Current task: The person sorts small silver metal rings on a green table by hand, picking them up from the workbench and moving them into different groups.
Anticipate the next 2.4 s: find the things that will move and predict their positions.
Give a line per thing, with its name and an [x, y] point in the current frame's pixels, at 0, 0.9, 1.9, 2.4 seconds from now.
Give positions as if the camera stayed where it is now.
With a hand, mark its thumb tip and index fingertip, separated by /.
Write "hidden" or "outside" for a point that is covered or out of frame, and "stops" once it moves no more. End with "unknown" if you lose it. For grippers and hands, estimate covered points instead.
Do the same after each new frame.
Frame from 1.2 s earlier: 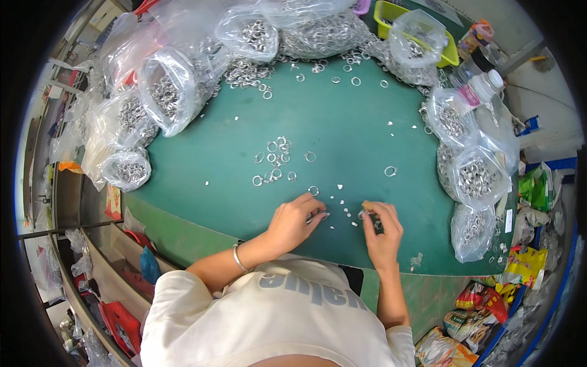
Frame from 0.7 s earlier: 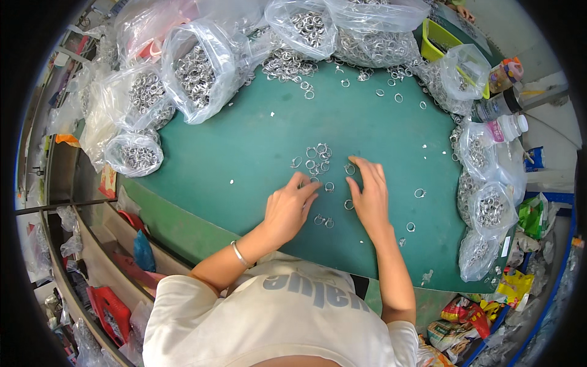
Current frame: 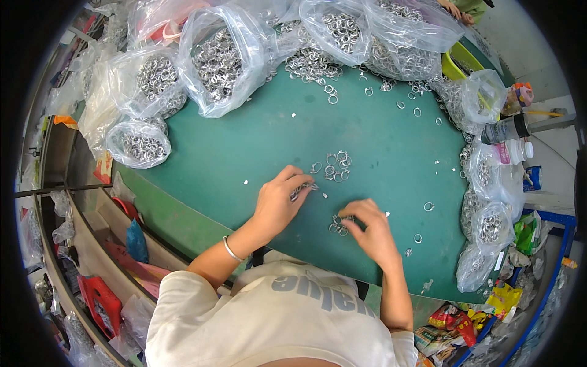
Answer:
bunch of silver rings: [301, 190] hidden [270, 198] [279, 197]
left hand: [308, 189]/[309, 180] [286, 162]/[289, 152] [277, 196]/[280, 188] [287, 193]/[289, 185]
right hand: [346, 225]/[344, 209] [337, 184]/[335, 159] [348, 209]/[351, 185] [308, 195]/[303, 172]

